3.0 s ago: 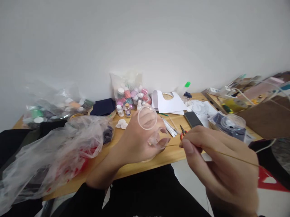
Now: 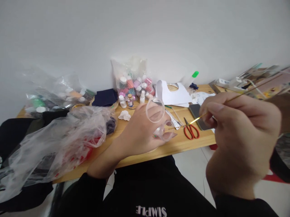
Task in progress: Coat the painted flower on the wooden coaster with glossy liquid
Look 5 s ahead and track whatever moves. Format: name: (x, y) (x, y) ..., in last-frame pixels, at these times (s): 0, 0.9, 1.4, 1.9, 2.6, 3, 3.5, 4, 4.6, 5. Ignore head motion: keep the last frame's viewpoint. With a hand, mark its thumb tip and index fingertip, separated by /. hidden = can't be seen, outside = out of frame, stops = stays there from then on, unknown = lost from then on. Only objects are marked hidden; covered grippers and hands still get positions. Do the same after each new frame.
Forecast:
small clear plastic cup with hinged lid: (161, 128) (158, 125) (155, 125) (155, 125) (155, 124) (155, 124) (155, 123) stops
thin gold applicator stick: hidden (210, 82) (203, 105) (194, 100) (196, 97) (198, 107) (194, 112) (194, 109) (193, 112) (194, 109)
left hand: (173, 131)/(167, 125) (172, 133)/(161, 125) (169, 131)/(158, 124) (168, 129)/(158, 123) (169, 130)/(158, 123) (167, 129)/(158, 121) (167, 128)/(158, 122) (165, 128)/(157, 122) (165, 126)/(156, 122) (164, 125)/(157, 121)

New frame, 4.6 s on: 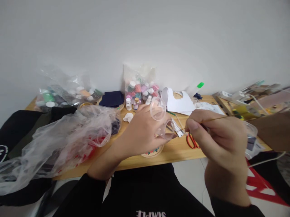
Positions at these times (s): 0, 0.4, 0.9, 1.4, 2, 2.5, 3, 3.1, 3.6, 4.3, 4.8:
thin gold applicator stick: (206, 121) (208, 118) (207, 119) (207, 123) (208, 120) (206, 126) (206, 126) (207, 123) (205, 125) (199, 121) (199, 120)

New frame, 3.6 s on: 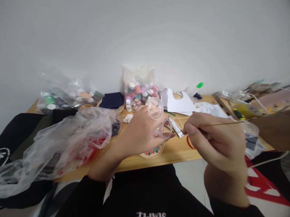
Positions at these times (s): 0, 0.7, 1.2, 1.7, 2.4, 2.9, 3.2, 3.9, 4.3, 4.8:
small clear plastic cup with hinged lid: (161, 127) (161, 126) (161, 126) (161, 122) (150, 129) (143, 135) (121, 140) (127, 142) (137, 154) (137, 164)
thin gold applicator stick: (204, 125) (197, 122) (198, 121) (196, 112) (167, 116) (158, 117) (164, 112) (141, 123) (153, 138) (157, 158)
left hand: (173, 133)/(165, 126) (171, 131)/(165, 127) (170, 130)/(164, 126) (172, 129)/(172, 122) (165, 135)/(157, 122) (158, 143)/(153, 132) (135, 142)/(131, 133) (138, 148)/(137, 139) (146, 159)/(148, 152) (145, 169)/(144, 155)
right hand: (187, 125)/(188, 137) (185, 120)/(190, 135) (186, 120)/(189, 134) (184, 113)/(185, 123) (157, 114)/(159, 117) (149, 119)/(149, 121) (155, 111)/(155, 114) (136, 123)/(132, 119) (146, 140)/(147, 144) (152, 160)/(151, 162)

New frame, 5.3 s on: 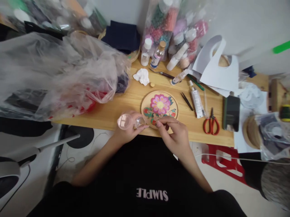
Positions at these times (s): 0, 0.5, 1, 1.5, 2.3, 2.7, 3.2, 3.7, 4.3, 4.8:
thin gold applicator stick: (166, 123) (166, 116) (177, 112) (175, 109) (173, 107) stops
left hand: (149, 125)/(142, 119) (148, 121)/(141, 117) (147, 120)/(140, 116) (145, 119)/(139, 115) stops
right hand: (158, 123)/(156, 125) (160, 116)/(158, 120) (173, 110)/(171, 114) (172, 106)/(171, 111) (169, 105)/(169, 110) stops

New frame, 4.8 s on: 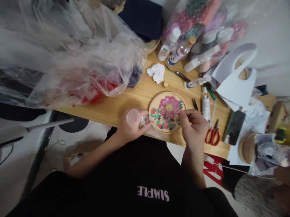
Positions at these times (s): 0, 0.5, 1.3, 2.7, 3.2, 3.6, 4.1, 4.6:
thin gold applicator stick: (184, 113) (184, 114) (183, 114) (187, 115) (168, 119) (165, 118) (166, 118) (187, 118)
right hand: (180, 111)/(179, 116) (180, 111)/(179, 116) (179, 111)/(177, 116) (182, 112)/(180, 117) (167, 117)/(165, 121) (163, 116)/(162, 121) (164, 116)/(163, 121) (181, 115)/(178, 120)

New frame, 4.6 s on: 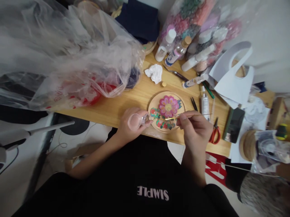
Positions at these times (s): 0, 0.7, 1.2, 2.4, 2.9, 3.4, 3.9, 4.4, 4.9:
thin gold applicator stick: (186, 116) (184, 111) (182, 111) (185, 112) (171, 120) (172, 118) (187, 115) (183, 113) (182, 113)
right hand: (179, 114)/(177, 119) (179, 109)/(178, 114) (178, 109)/(177, 113) (181, 109)/(179, 115) (169, 118)/(167, 122) (168, 116)/(166, 121) (184, 112)/(181, 117) (180, 111)/(178, 115) (179, 110)/(177, 115)

